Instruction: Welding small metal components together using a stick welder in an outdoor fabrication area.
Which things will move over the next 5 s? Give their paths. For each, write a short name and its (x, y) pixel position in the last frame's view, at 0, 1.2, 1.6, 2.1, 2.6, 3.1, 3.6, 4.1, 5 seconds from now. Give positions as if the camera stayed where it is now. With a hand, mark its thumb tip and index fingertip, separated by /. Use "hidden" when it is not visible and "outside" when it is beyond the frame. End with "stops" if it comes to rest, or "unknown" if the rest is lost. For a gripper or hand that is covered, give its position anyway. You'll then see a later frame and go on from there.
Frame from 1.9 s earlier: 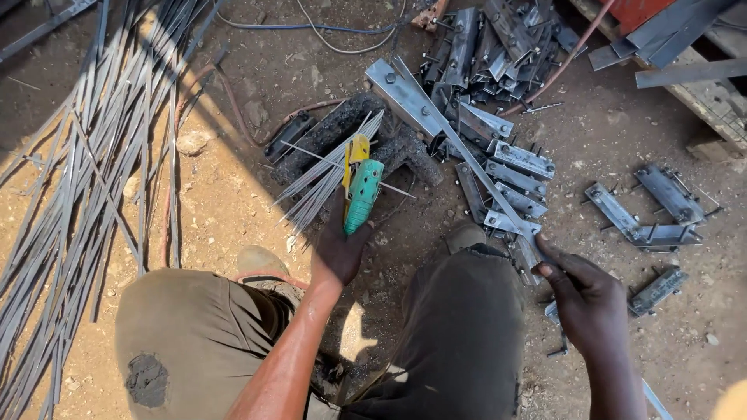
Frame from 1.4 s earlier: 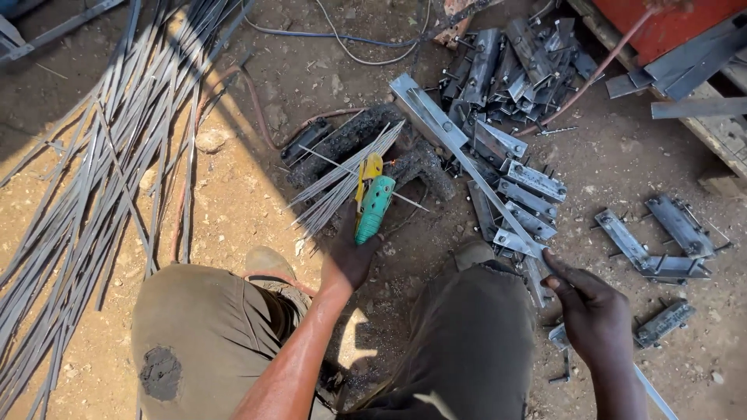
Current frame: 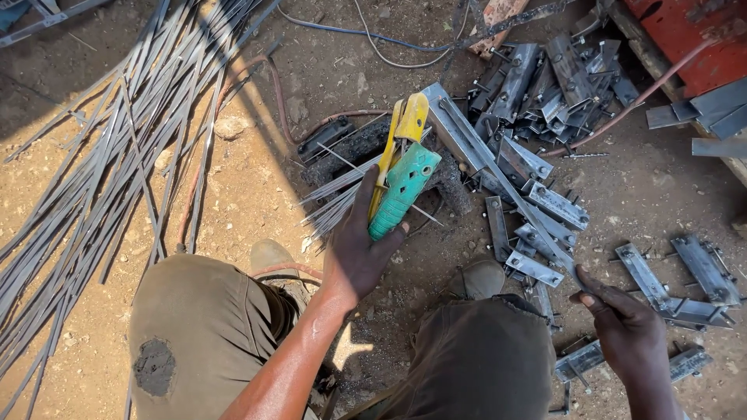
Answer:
green and yellow electrode holder: (402, 177) (407, 169) (409, 168) (427, 183) (419, 166) (408, 157) (414, 193) (415, 178) (407, 161)
left hand: (406, 224)/(369, 164) (405, 217)/(375, 153) (401, 216)/(374, 150) (392, 228)/(410, 157) (396, 221)/(393, 138) (389, 214)/(378, 135) (387, 244)/(385, 170) (395, 236)/(390, 162) (388, 219)/(375, 140)
right hand: (585, 300)/(584, 272) (583, 298)/(578, 271) (592, 294)/(584, 264) (589, 290)/(579, 263) (592, 291)/(577, 262) (595, 290)/(579, 284) (595, 290)/(580, 271) (594, 297)/(584, 276) (597, 289)/(579, 264)

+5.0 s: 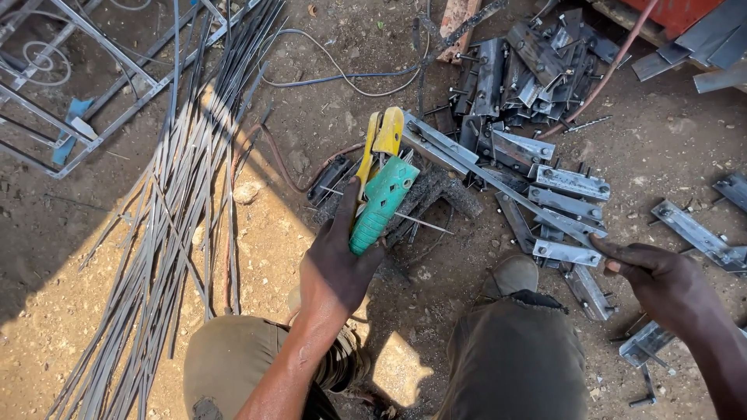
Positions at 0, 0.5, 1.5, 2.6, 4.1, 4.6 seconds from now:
green and yellow electrode holder: (384, 190) (380, 189) (364, 189) (383, 190) (380, 181) (386, 185)

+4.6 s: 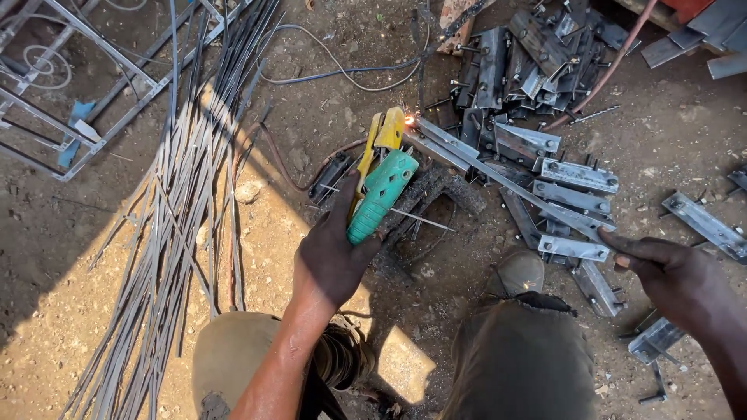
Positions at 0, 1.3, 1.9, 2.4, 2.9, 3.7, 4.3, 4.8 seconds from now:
green and yellow electrode holder: (383, 183) (408, 203) (392, 196) (376, 191) (349, 185) (339, 185) (410, 240) (407, 225)
long flat steel bar: (570, 219) (580, 220) (576, 220) (563, 227) (554, 233) (519, 247) (525, 256) (533, 268)
steel angle bracket with bolts: (440, 141) (440, 141) (440, 141) (428, 141) (404, 141) (399, 139) (401, 146) (417, 142)
left hand: (378, 240)/(350, 171) (394, 266)/(376, 189) (387, 257)/(361, 183) (369, 255)/(344, 178) (349, 256)/(314, 173) (353, 236)/(311, 183) (417, 283)/(388, 236) (421, 266)/(392, 220)
right hand: (628, 257)/(605, 232) (631, 253)/(616, 228) (623, 264)/(611, 235) (613, 270)/(593, 236) (597, 276)/(585, 244) (545, 299)/(544, 265) (551, 301)/(543, 263) (557, 280)/(545, 266)

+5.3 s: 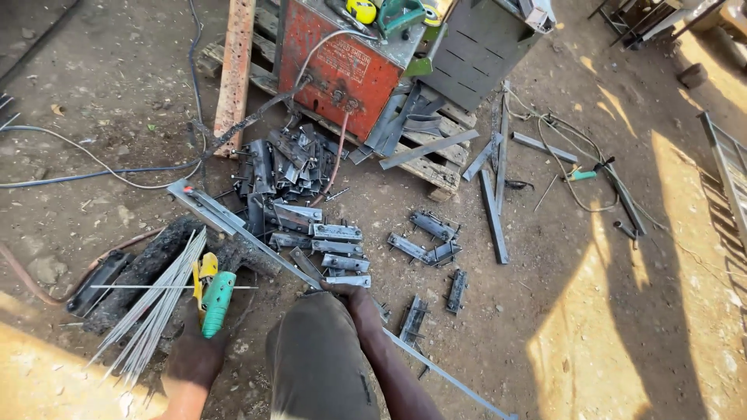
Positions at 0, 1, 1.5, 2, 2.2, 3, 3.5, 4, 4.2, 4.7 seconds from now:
green and yellow electrode holder: (215, 296) (195, 291) (147, 303) (179, 305) (186, 303) (203, 298) (216, 293) (206, 295) (208, 294) (180, 298)
left hand: (228, 328)/(187, 298) (214, 317)/(172, 303) (183, 329)/(130, 326) (204, 340)/(168, 336) (214, 337)/(175, 331) (224, 329)/(187, 322) (235, 327)/(196, 317) (227, 326)/(190, 315) (227, 326)/(191, 315) (206, 327)/(167, 324)
right hand: (327, 290)/(319, 284) (331, 295)/(319, 292) (338, 307)/(325, 307) (335, 303)/(328, 304) (334, 302)/(327, 303) (345, 302)/(338, 303) (349, 305)/(341, 305) (347, 300)/(340, 300) (348, 298)/(340, 298) (339, 300)/(329, 300)

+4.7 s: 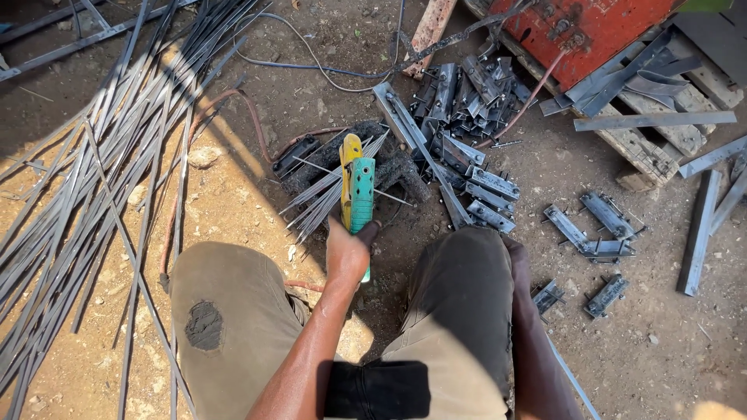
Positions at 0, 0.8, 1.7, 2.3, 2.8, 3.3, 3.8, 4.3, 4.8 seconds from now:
green and yellow electrode holder: (360, 190) (370, 212) (364, 199) (359, 200) (360, 201) (349, 187) (343, 187) (353, 191) (362, 192)
long flat steel bar: (466, 219) (465, 221) (465, 219) (471, 221) (473, 224) (475, 226) (485, 211) (477, 216) (473, 218)
left hand: (373, 223)/(343, 208) (377, 238)/(348, 208) (380, 223)/(350, 199) (371, 241)/(331, 206) (370, 247)/(334, 204) (365, 229)/(321, 189) (359, 229)/(314, 191) (366, 232)/(325, 188) (378, 232)/(340, 190)
right hand: (488, 250)/(479, 245) (490, 251)/(479, 246) (489, 248)/(478, 241) (482, 248)/(476, 250) (489, 255)/(485, 251) (493, 248)/(490, 240) (489, 227)/(498, 221) (485, 233)/(492, 224) (486, 245)/(485, 228)

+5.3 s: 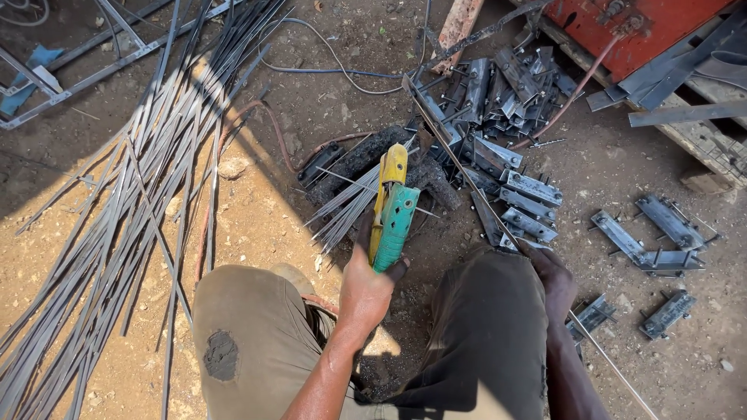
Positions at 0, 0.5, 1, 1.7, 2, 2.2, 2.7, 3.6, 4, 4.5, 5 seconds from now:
green and yellow electrode holder: (393, 215) (391, 213) (402, 211) (406, 197) (393, 194) (399, 196) (399, 187) (414, 197) stops
left hand: (418, 255)/(373, 210) (413, 252)/(371, 212) (416, 256)/(377, 204) (418, 208)/(385, 193) (409, 210)/(378, 195) (417, 215)/(386, 194) (419, 229)/(375, 179) (428, 242)/(389, 192) (428, 238)/(387, 189) stops
right hand: (521, 265)/(517, 240) (522, 262)/(518, 239) (522, 262)/(518, 239) (514, 259)/(518, 246) (509, 260)/(516, 248) (516, 262)/(520, 251) (508, 258)/(512, 246) stops

